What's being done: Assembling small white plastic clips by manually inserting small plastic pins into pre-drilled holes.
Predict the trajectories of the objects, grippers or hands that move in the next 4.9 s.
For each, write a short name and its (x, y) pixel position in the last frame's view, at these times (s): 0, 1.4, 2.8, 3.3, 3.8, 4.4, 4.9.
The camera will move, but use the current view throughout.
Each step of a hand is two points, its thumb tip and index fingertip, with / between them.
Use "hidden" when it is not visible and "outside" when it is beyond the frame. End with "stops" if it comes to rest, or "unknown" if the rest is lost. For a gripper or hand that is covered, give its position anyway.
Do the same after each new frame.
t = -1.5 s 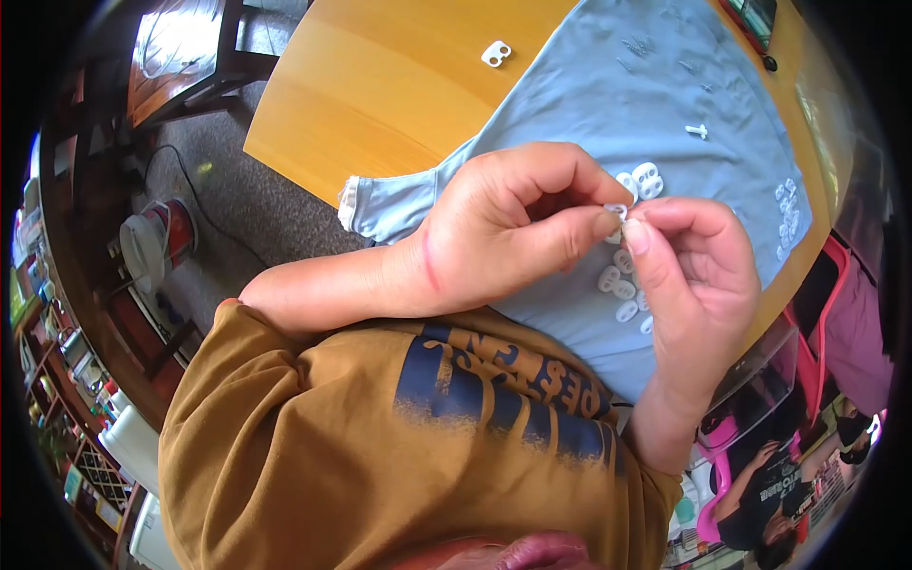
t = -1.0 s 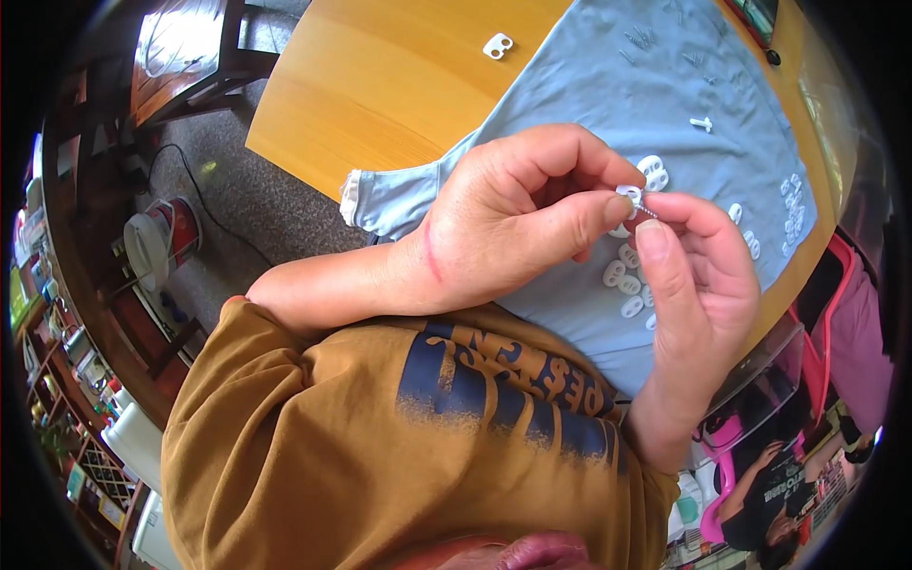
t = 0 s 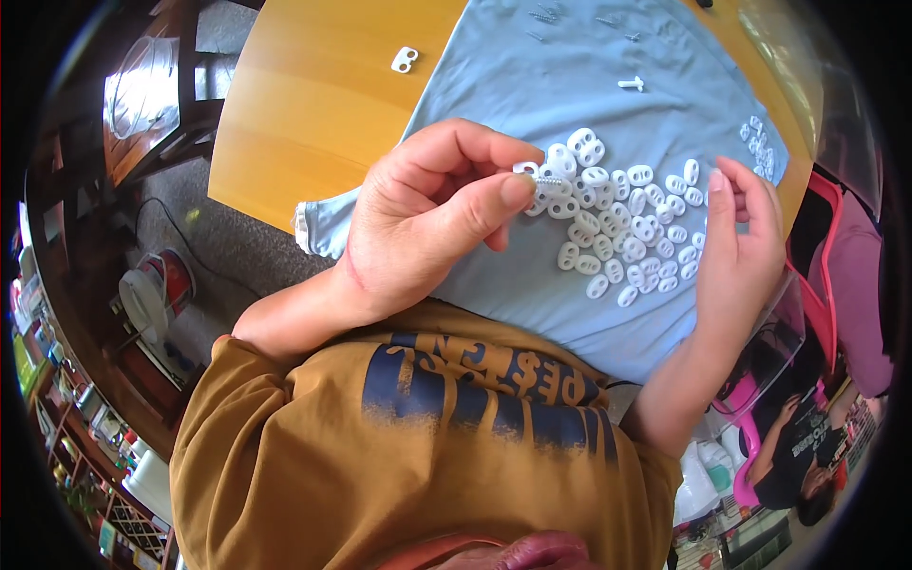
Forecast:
white two-hole plastic insert: (526, 174) (570, 203) (564, 173) (565, 182) (565, 195) (572, 206) (571, 213)
small metal spring: (550, 181) (593, 215) (591, 177) (593, 184) (587, 200) hidden hidden
white oval clip housing: hidden (650, 176) (602, 183) (613, 189) (612, 195) (594, 202) (591, 205)
left hand: (521, 186)/(531, 161) (562, 214)/(571, 190) (560, 179)/(566, 165) (560, 189)/(563, 173) (567, 204)/(564, 191) (563, 219)/(576, 190) (561, 229)/(581, 166)
right hand: (718, 175)/(722, 164) (678, 173)/(663, 150) (643, 175)/(617, 142) (637, 190)/(611, 143) (619, 200)/(614, 154) (607, 213)/(611, 184) (608, 221)/(606, 182)

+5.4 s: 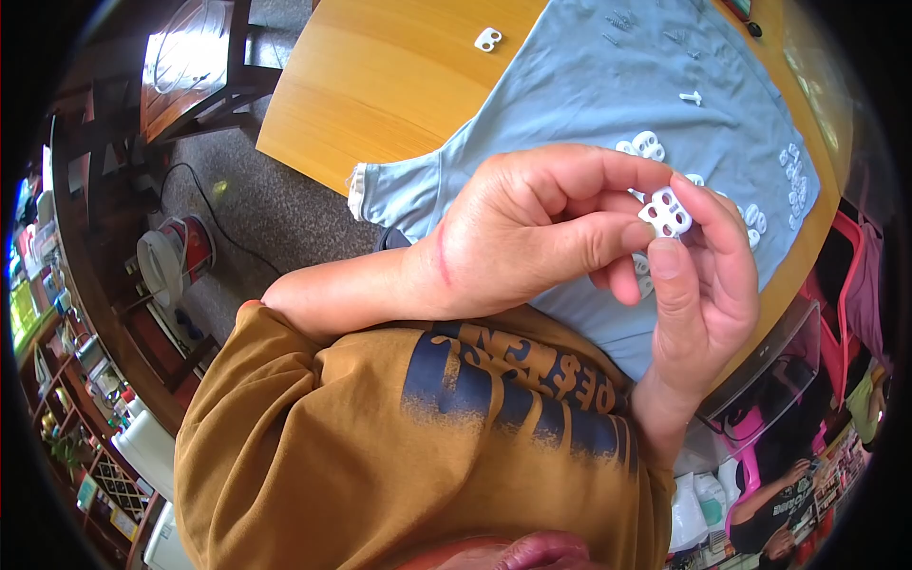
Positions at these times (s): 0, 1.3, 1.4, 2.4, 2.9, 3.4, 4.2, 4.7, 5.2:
left hand: (633, 228)/(662, 174) (632, 207)/(658, 180) (630, 200)/(654, 175) (778, 143)/(790, 142) (772, 146)/(778, 144) (796, 136)/(792, 125) (585, 169)/(585, 158) (581, 150)/(582, 140) (485, 200)/(492, 176)
right hand: (654, 240)/(678, 183) (656, 230)/(665, 178) (651, 228)/(666, 174) (589, 271)/(624, 242) (587, 293)/(610, 253) (593, 260)/(614, 229) (712, 156)/(727, 121) (732, 261)/(760, 230) (791, 527)/(814, 517)

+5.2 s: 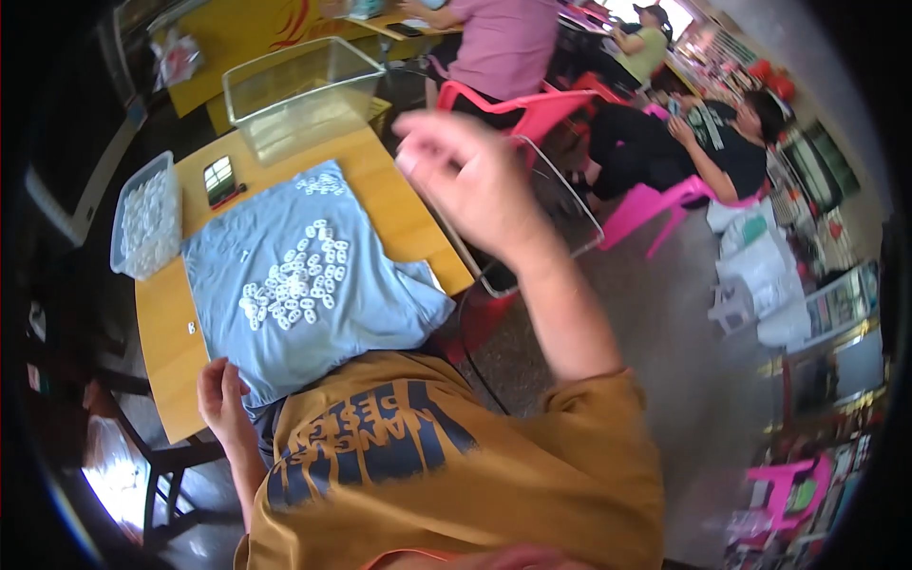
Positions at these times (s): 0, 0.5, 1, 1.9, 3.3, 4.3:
white two-hole plastic insert: hidden hidden hidden hidden (292, 398) (236, 329)
left hand: (229, 368)/(225, 360) (240, 390)/(234, 382) (256, 396)/(249, 387) (272, 412)/(267, 406) (290, 406)/(291, 394) (237, 338)/(234, 321)
right hand: (413, 156)/(416, 128) (746, 131)/(764, 122) (760, 180)/(764, 190) (277, 377)/(262, 362) (288, 409)/(281, 413) (229, 219)/(231, 208)

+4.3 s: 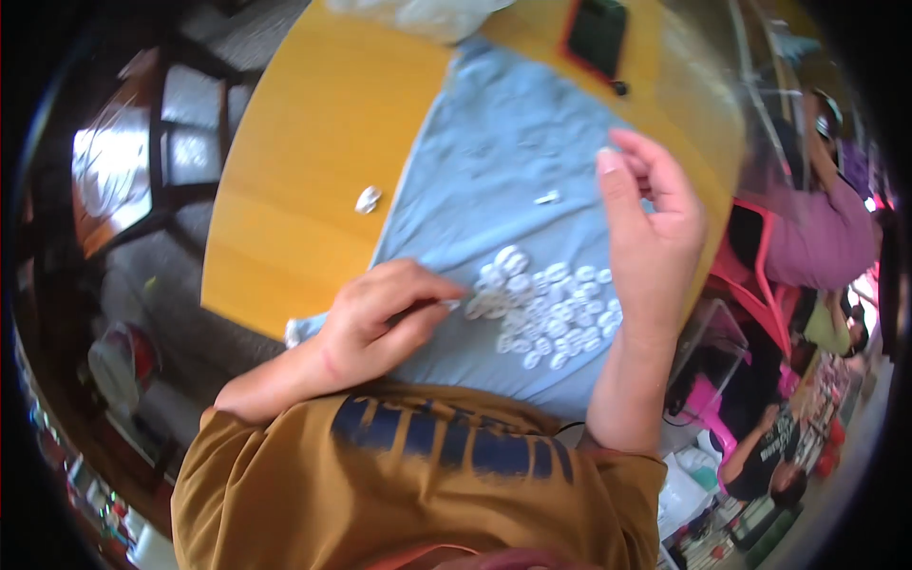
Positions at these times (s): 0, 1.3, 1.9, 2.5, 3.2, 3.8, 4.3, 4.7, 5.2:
white two-hole plastic insert: (452, 304) (448, 287) (467, 289) (456, 296) (414, 248) (418, 251) (430, 256) (424, 251) (424, 250)
small metal spring: hidden hidden hidden (475, 171) (429, 245) stops
left hand: (440, 311)/(460, 295) (434, 294)/(449, 279) (451, 300)/(467, 276) (446, 310)/(459, 284) (402, 265)/(412, 230) (407, 265)/(414, 233) (418, 273)/(425, 245) (415, 264)/(423, 237) (416, 263)/(421, 235)
right hand: (612, 159)/(624, 138) (787, 88)/(787, 98) (566, 183)/(574, 169) (485, 178)/(498, 176) (442, 245)/(442, 210) (450, 255)/(446, 202) (447, 261)/(436, 221) (448, 262)/(443, 208) (445, 262)/(438, 241)

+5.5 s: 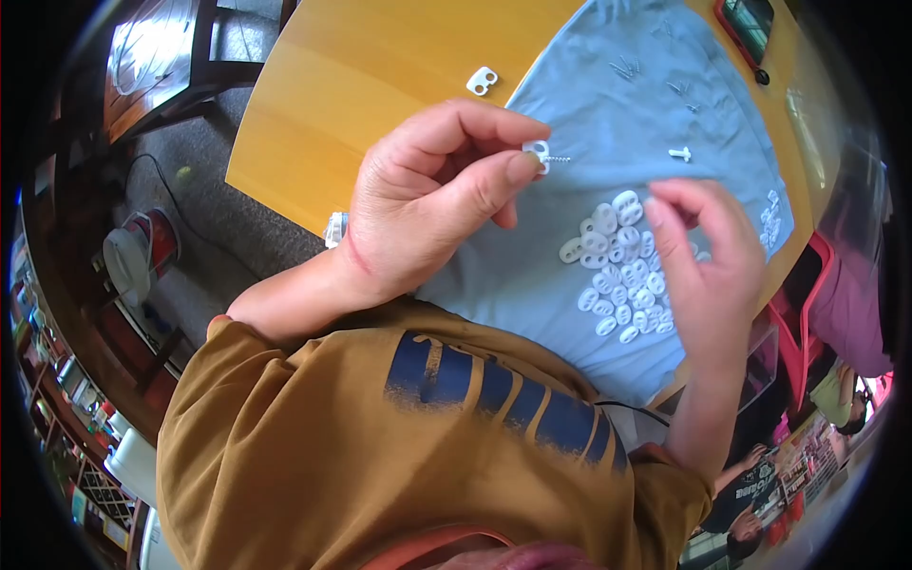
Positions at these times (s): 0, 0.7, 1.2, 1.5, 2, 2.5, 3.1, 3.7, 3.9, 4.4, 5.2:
white two-hole plastic insert: (536, 155) (542, 153) (621, 224) (617, 215) (620, 210) (615, 211) (621, 212) (630, 234) (632, 238) (629, 249) (621, 222)
small metal spring: (559, 160) (565, 156) (646, 233) (642, 223) (642, 214) (637, 215) hidden hidden hidden hidden hidden
white oval clip housing: hidden (597, 246) (673, 248) (666, 225) (662, 210) (659, 213) (642, 212) (645, 228) (646, 233) (638, 245) (628, 214)
left hand: (524, 163)/(539, 133) (532, 160)/(545, 131) (605, 230)/(623, 195) (602, 219)/(622, 186) (612, 209)/(626, 186) (611, 215)/(617, 199) (607, 222)/(626, 182) (610, 248)/(645, 185) (606, 257)/(646, 187) (602, 271)/(642, 212) (612, 228)/(631, 174)
right hand: (656, 207)/(666, 190) (611, 262)/(615, 238) (693, 255)/(675, 212) (675, 246)/(671, 201) (674, 233)/(680, 189) (660, 240)/(675, 192) (639, 240)/(655, 199) (631, 262)/(656, 208) (631, 262)/(657, 208) (636, 267)/(647, 215) (640, 273)/(676, 219)

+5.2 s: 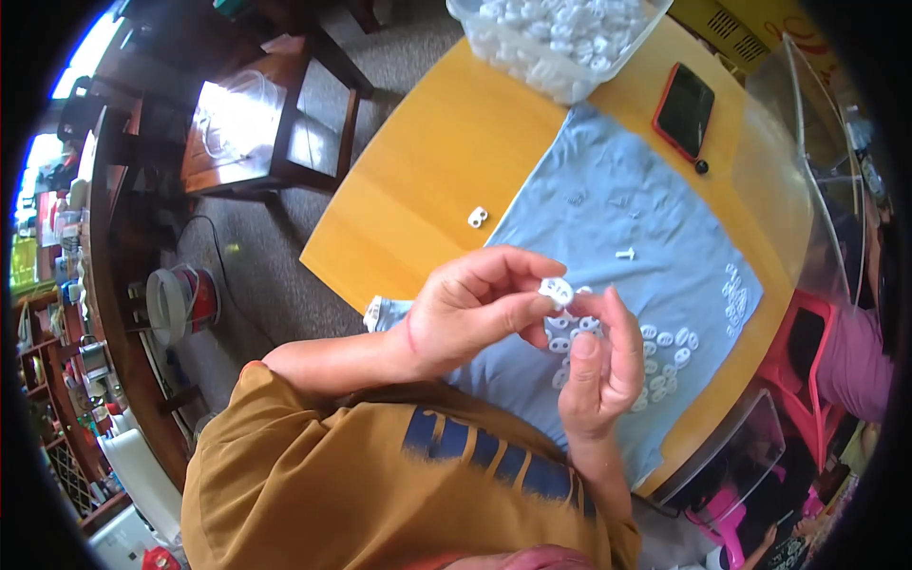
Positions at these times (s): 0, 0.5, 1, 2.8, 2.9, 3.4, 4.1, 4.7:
white two-hole plastic insert: hidden hidden hidden hidden hidden (662, 298) (583, 307) (563, 308)
left hand: (544, 299)/(560, 265) outside (603, 286)/(641, 286) (717, 321)/(729, 325) (715, 319)/(729, 322) (668, 315)/(684, 305) (575, 312)/(588, 292) (552, 317)/(568, 301)
right hand: (578, 335)/(600, 292) (547, 353)/(556, 333) (493, 414)/(486, 400) (516, 445)/(530, 428) (519, 447)/(531, 437) (521, 427)/(527, 413) (580, 329)/(594, 299) (616, 235)/(622, 204)

